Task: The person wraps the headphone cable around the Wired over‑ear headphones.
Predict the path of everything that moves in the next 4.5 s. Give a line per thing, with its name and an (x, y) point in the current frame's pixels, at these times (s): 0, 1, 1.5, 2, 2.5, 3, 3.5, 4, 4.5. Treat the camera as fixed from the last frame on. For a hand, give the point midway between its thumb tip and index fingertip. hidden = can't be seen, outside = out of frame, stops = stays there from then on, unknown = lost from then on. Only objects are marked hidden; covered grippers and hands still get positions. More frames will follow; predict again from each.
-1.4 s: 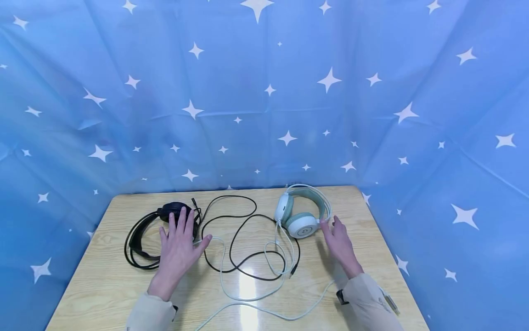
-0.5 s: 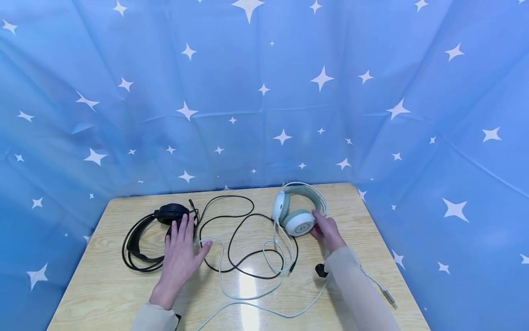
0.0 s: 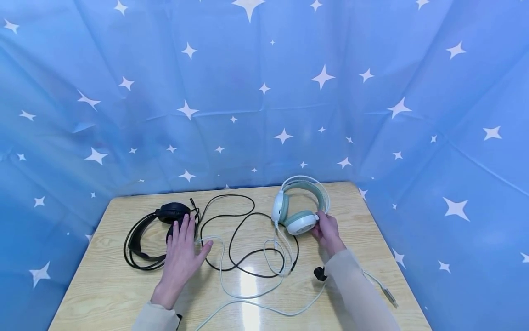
mint green and white wired headphones: (298, 208) (279, 216) (270, 231) (260, 241) (267, 240) (258, 238) (240, 232) (229, 225) (225, 223)
left hand: (207, 230) (229, 209) (250, 190) (261, 207) (250, 221) (236, 224) (208, 230) (194, 228) (197, 225)
right hand: (323, 214) (311, 204) (299, 209) (287, 218) (283, 213) (289, 211) (327, 211) (322, 231) (316, 235)

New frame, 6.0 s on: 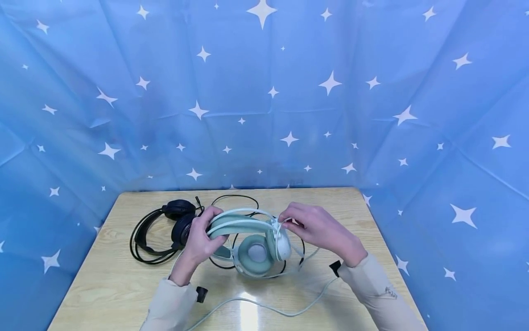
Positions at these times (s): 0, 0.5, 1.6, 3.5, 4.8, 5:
mint green and white wired headphones: (252, 241) (251, 250) (253, 243) (256, 203) (244, 200) (241, 202)
left hand: (232, 227) (222, 228) (224, 223) (217, 203) stops

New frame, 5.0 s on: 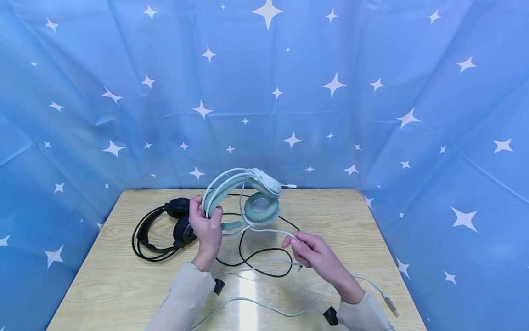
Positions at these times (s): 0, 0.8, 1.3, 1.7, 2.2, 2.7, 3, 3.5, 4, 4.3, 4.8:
mint green and white wired headphones: (244, 201) (248, 207) (251, 206) (251, 213) (259, 225) (265, 232) (269, 231) (271, 216) (268, 199) (263, 196) (263, 199)
left hand: (221, 205) (227, 209) (230, 205) (233, 206) (232, 211) (232, 211) (232, 211) (234, 208) stops
right hand: (295, 246) (322, 238) (322, 208) (306, 187) (303, 185) (297, 190) (291, 197) (295, 219) (282, 232) (282, 233) (278, 239)

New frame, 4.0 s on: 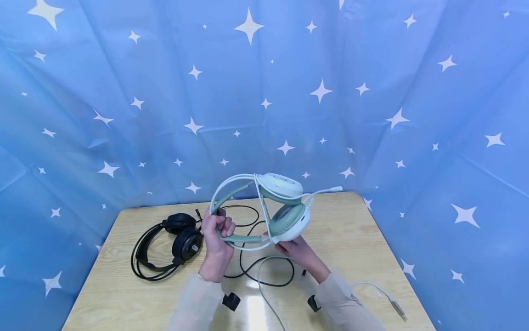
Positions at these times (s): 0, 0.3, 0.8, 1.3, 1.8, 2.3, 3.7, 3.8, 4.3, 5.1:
mint green and white wired headphones: (263, 210) (258, 207) (258, 210) (255, 212) (251, 212) (250, 212) (254, 236) (253, 236) (253, 238) (253, 249)
left hand: (227, 218) (226, 217) (229, 217) (229, 219) (228, 218) (228, 220) (233, 226) (232, 226) (232, 225) (237, 229)
right hand: (280, 241) (280, 243) (276, 249) (276, 254) (272, 247) (278, 241) (310, 218) (313, 217) (319, 208) (314, 202)

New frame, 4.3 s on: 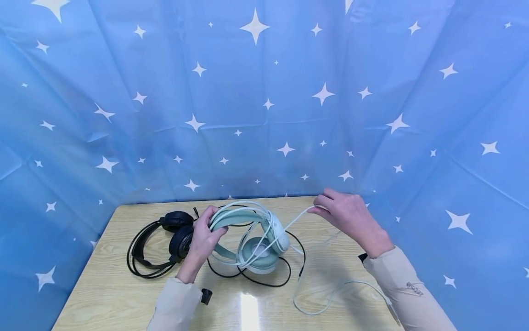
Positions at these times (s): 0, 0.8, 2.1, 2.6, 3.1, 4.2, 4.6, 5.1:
mint green and white wired headphones: (251, 237) (252, 248) (255, 259) (256, 250) (248, 240) (235, 198) (233, 204) (242, 210)
left hand: (231, 224) (236, 228) (223, 232) (219, 227) (206, 224) (198, 212) (201, 214) (214, 217)
right hand: (319, 210) (314, 203) (287, 225) (292, 238) (293, 243) (274, 262) (274, 267) (275, 266)

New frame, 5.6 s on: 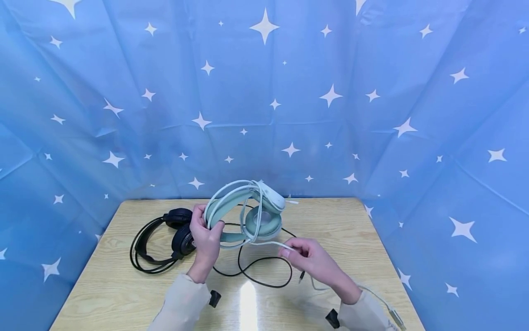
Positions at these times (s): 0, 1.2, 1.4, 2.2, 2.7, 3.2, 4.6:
mint green and white wired headphones: (246, 212) (257, 234) (258, 238) (257, 249) (261, 254) (265, 260) (265, 208)
left hand: (223, 218) (240, 227) (241, 229) (237, 232) (235, 234) (232, 233) (224, 214)
right hand: (288, 256) (295, 231) (296, 230) (303, 229) (300, 223) (291, 226) (285, 243)

